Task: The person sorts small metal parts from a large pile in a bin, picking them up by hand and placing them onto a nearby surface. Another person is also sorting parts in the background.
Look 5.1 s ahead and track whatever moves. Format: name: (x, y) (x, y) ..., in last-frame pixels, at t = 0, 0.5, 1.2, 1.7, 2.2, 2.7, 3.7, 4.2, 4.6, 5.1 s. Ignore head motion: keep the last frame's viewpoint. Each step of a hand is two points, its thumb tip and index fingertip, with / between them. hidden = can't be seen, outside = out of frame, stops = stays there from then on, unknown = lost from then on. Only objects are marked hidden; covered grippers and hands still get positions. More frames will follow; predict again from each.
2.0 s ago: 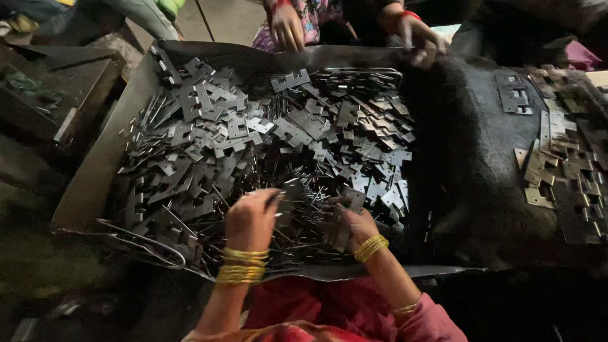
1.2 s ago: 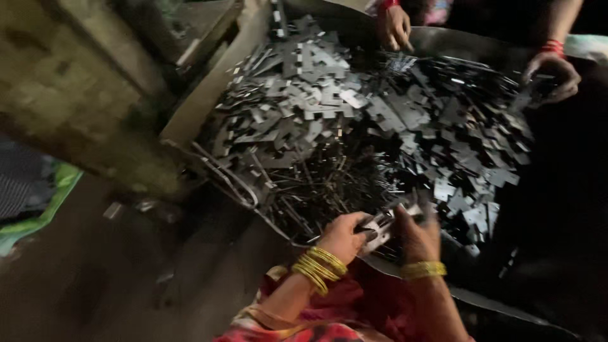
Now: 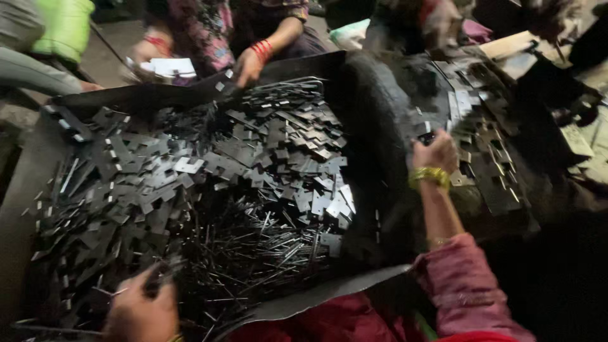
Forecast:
steel hinge: (425, 131) (400, 130) hidden hidden hidden hidden hidden hidden hidden hidden
steel hinge: (160, 276) (278, 257) (251, 212) (307, 226) (312, 221) (333, 225) (325, 237) (307, 230) (303, 245) (438, 119)
left hand: (168, 288)/(155, 274) (263, 262)/(250, 245) (239, 269)/(238, 258) (229, 176)/(214, 177) (226, 203)/(221, 201) (261, 215)/(255, 213) (281, 226)/(276, 217) (305, 242)/(298, 235) (290, 230)/(293, 214) (277, 234)/(278, 224)
right hand: (412, 134)/(443, 123) (296, 237)/(296, 234) (263, 213)/(263, 211) (301, 218)/(298, 217) (306, 213)/(304, 211) (337, 213)/(332, 209) (337, 211)/(325, 217) (308, 221)/(307, 213) (324, 246)/(317, 232) (431, 125)/(455, 113)

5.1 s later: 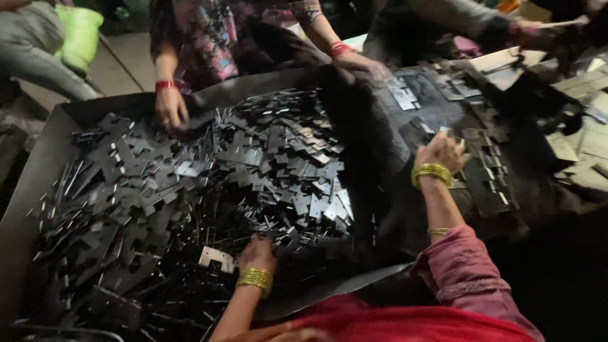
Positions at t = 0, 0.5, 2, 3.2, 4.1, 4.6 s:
steel hinge: (427, 135) (419, 153) hidden hidden hidden hidden
steel hinge: hidden (266, 265) (366, 225) (303, 260) (351, 179) (410, 140)
shiny notched hinge plate: (219, 259) (219, 259) (219, 259) (219, 259) (212, 272) (226, 256)
left hand: (268, 249)/(269, 239) (268, 260)/(271, 250) (301, 219)/(293, 221) (286, 279)/(274, 264) (192, 273)/(185, 256) (240, 259)/(242, 243)
right hand: (421, 140)/(443, 128) (293, 271)/(262, 247) (359, 218)/(354, 213) (304, 245)/(301, 243) (359, 196)/(366, 185) (323, 229)/(324, 202)

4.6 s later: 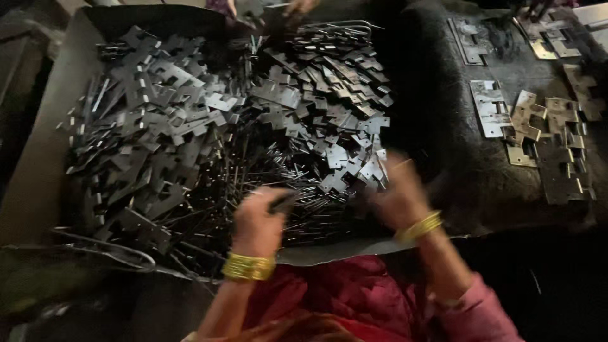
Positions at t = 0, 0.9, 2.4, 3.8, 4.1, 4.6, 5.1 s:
shiny notched hinge plate: (282, 201) (329, 208) (333, 208) (497, 120) (521, 96) (532, 86) (532, 86)
steel hinge: hidden hidden hidden hidden (164, 239) (336, 229) (319, 190)
left hand: (285, 205)/(291, 190) (325, 184)/(313, 171) (319, 228)/(311, 211) (135, 235)/(113, 230) (141, 236)/(127, 228) (334, 222)/(340, 194) (247, 225)/(236, 205)
right hand: (369, 189)/(375, 161) (345, 221)/(349, 219) (334, 201)/(331, 198) (480, 119)/(498, 114) (513, 103)/(527, 106) (343, 240)/(323, 230) (317, 189)/(317, 187)

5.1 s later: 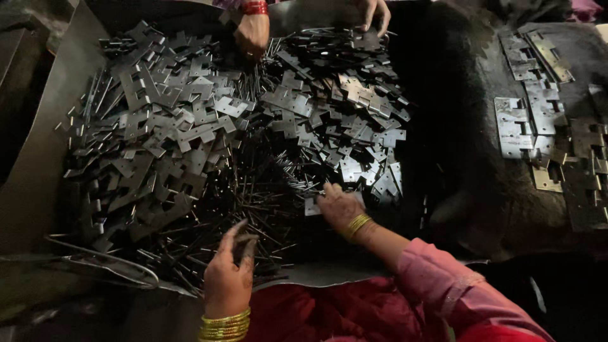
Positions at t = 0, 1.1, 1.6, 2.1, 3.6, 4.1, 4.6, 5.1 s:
steel hinge: (328, 204) (439, 230) (413, 236) (376, 243) (553, 138) (538, 131) stops
steel hinge: hidden hidden hidden hidden (232, 209) (365, 215) (350, 208) (475, 215)
left hand: (253, 242)/(242, 220) (321, 202)/(319, 195) (306, 231)/(309, 229) (336, 227)/(333, 219) (230, 213)/(222, 198) (339, 227)/(333, 216) (310, 202)/(310, 195) (369, 187)/(375, 179)
right hand: (326, 203)/(325, 202) (436, 209)/(431, 208) (406, 220)/(399, 214) (378, 223)/(367, 218) (513, 143)/(546, 140) (368, 206)/(364, 207) (355, 210)/(358, 209) (458, 199)/(457, 192)

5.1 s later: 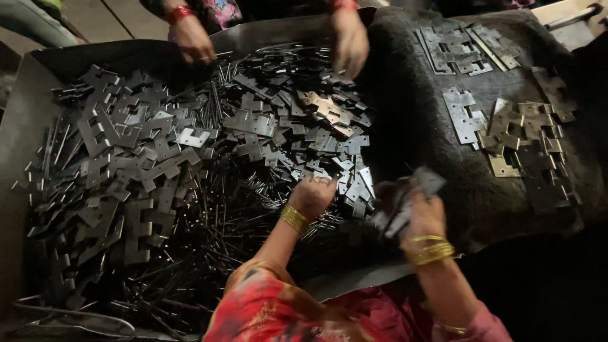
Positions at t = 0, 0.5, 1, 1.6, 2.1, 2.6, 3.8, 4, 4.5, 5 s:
steel hinge: (409, 202) (355, 220) (304, 232) (237, 259) (437, 168) (455, 116) stops
steel hinge: hidden hidden hidden hidden hidden (289, 214) (322, 226) (313, 229) (354, 227) (350, 229)
left hand: (329, 189)/(334, 180) (311, 182)/(311, 177) (294, 225)/(278, 213) (182, 224)/(179, 219) (143, 233)/(125, 217) (275, 216)/(262, 184) (300, 180)/(291, 166) (289, 189)/(288, 186) (294, 173)/(293, 171) (285, 228)/(282, 220)
right hand: (407, 186)/(405, 180) (356, 212)/(353, 208) (315, 218)/(308, 220) (275, 252)/(268, 242) (434, 180)/(440, 169) (340, 181)/(339, 185) (327, 224)/(329, 222) (317, 221)/(315, 221) (360, 209)/(355, 206) (346, 218)/(344, 215)

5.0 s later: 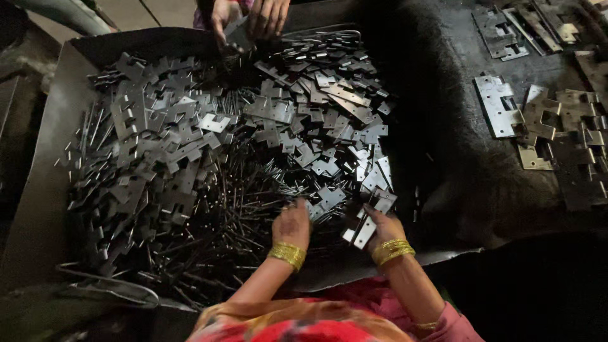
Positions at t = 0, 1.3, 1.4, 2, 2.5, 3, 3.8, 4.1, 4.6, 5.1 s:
steel hinge: (370, 218) (256, 235) (281, 221) (511, 106) (496, 94) (496, 94) (496, 94) (496, 94) hidden hidden
steel hinge: hidden hidden hidden (222, 211) (277, 207) (320, 204) (357, 227) (369, 215) (368, 217) (345, 207)
left hand: (304, 213)/(302, 204) (230, 221)/(228, 212) (202, 202)/(199, 204) (240, 223)/(228, 198) (293, 245)/(283, 220) (282, 194)/(281, 190) (306, 157)/(298, 164) (310, 191)/(301, 195) (322, 209)/(310, 196) (329, 213)/(325, 202)
right hand: (366, 206)/(364, 203) (288, 238)/(280, 226) (296, 228)/(292, 219) (484, 113)/(513, 106) (338, 184)/(332, 178) (333, 198)/(324, 194) (357, 212)/(350, 206) (369, 201)/(367, 200) (373, 206)/(370, 200) (355, 199)/(343, 204)

